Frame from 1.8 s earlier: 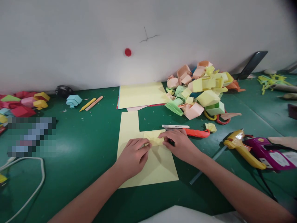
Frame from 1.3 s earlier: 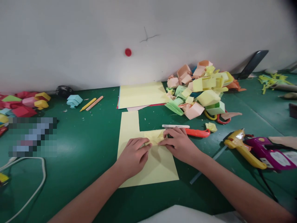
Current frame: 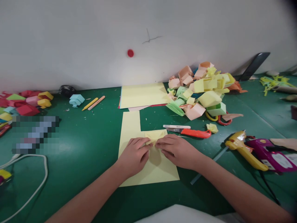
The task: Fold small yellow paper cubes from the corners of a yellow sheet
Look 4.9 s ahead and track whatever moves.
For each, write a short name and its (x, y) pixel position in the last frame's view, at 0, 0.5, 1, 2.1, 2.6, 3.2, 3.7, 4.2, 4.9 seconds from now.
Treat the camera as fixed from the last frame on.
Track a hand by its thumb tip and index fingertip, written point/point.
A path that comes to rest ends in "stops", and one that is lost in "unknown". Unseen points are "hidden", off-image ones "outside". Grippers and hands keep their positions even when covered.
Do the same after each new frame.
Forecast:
left hand: (147, 151)/(154, 147) (147, 151)/(154, 147) (146, 151)/(154, 147) (149, 151)/(155, 147) (150, 151)/(154, 147) (147, 149)/(151, 149) (151, 145)/(149, 147) (151, 138)/(153, 133) (151, 145)/(153, 145)
right hand: (163, 150)/(155, 149) (163, 150)/(155, 149) (163, 150)/(156, 149) (163, 150)/(156, 148) (163, 150)/(156, 146) (167, 148)/(162, 149) (167, 144)/(166, 147) (163, 140)/(158, 136) (163, 145)/(157, 145)

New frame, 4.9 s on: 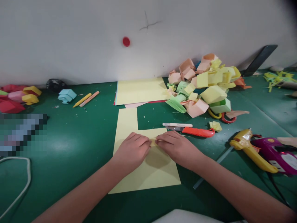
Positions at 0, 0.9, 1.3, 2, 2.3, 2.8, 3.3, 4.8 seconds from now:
small folded yellow paper: (154, 142) (155, 142) (153, 146) (155, 145) (156, 146) (155, 149) (156, 150) (155, 146)
left hand: (149, 146)/(152, 145) (152, 162)/(156, 144) (146, 146)/(151, 141) (147, 145)/(151, 142) (146, 145)/(150, 144) (149, 156)/(147, 155) (156, 168)/(154, 155) (149, 155)/(153, 155)
right hand: (163, 145)/(155, 145) (170, 155)/(156, 145) (161, 145)/(154, 139) (164, 144)/(157, 145) (163, 146)/(157, 147) (165, 149)/(160, 147) (166, 155)/(157, 148) (165, 158)/(159, 152)

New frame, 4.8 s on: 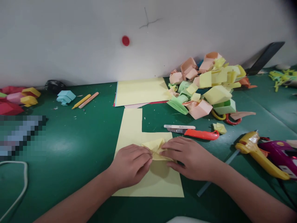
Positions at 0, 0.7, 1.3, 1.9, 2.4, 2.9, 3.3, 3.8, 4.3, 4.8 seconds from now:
left hand: (150, 160)/(154, 159) (147, 153)/(146, 157) (152, 162)/(150, 160) (153, 160)/(153, 157) (148, 148)/(151, 148) (148, 149)/(152, 148) (150, 152)/(153, 149) (150, 153)/(154, 151) (151, 156)/(155, 155) (151, 155)/(154, 155)
right hand: (168, 162)/(161, 156) (165, 154)/(168, 154) (171, 149)/(168, 155) (168, 151)/(166, 154) (168, 146)/(165, 146) (168, 148)/(164, 146) (170, 149)/(164, 148) (170, 153)/(162, 154) (170, 153)/(166, 154) (171, 150)/(168, 152)

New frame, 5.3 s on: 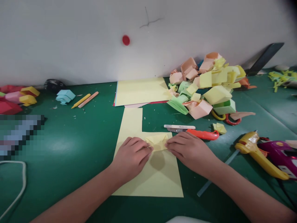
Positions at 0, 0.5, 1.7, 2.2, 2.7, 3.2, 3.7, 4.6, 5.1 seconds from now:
small folded yellow paper: (158, 143) (159, 143) (158, 145) (159, 144) (160, 144) (160, 144) (158, 144) (156, 151) (157, 150)
left hand: (150, 152)/(153, 151) (150, 154)/(154, 152) (153, 160)/(158, 154) (148, 160)/(153, 159) (147, 157)/(150, 159) (153, 147)/(154, 147) (152, 145)/(153, 140) (151, 157)/(156, 153) (149, 166)/(158, 154)
right hand: (172, 147)/(166, 148) (175, 147)/(167, 149) (171, 158)/(160, 151) (176, 154)/(172, 158) (175, 155)/(173, 159) (170, 149)/(168, 152) (166, 145)/(156, 135) (169, 161)/(159, 155) (179, 172)/(159, 160)

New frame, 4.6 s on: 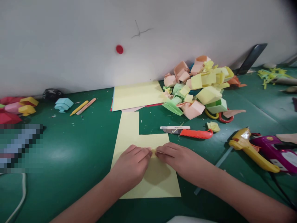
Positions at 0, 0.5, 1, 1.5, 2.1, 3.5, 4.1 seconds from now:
left hand: (148, 160)/(154, 155) (147, 168)/(155, 156) (145, 163)/(152, 157) (146, 156)/(153, 152) (142, 154)/(151, 150) (147, 158)/(149, 159) (148, 165)/(143, 167)
right hand: (166, 162)/(156, 156) (176, 172)/(157, 161) (171, 163)/(157, 146) (167, 155)/(160, 148) (166, 152)/(154, 149) (158, 148)/(158, 151) (171, 142)/(164, 139)

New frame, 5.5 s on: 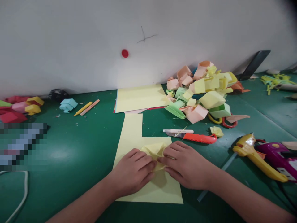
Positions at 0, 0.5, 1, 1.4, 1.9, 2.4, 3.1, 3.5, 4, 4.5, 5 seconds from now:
small folded yellow paper: (156, 157) (156, 153) (155, 152) (155, 152) (154, 151) (153, 151) (154, 152) (156, 154) (154, 161) (152, 167) (150, 168)
left hand: (155, 172)/(156, 165) (147, 157)/(152, 154) (148, 162)/(152, 159) (148, 162)/(153, 158) (159, 184)/(156, 161) (146, 194)/(151, 165) (148, 147)/(148, 142) (151, 152)/(151, 150) (151, 155)/(153, 160) (140, 163)/(152, 163) (129, 183)/(145, 166)
right hand: (165, 168)/(161, 164) (164, 154)/(162, 154) (164, 151)/(162, 153) (163, 150)/(163, 152) (162, 151)/(159, 151) (165, 184)/(157, 157) (170, 155)/(166, 155) (168, 154)/(161, 147) (165, 154)/(158, 157) (163, 164)/(155, 164) (174, 165)/(157, 166)

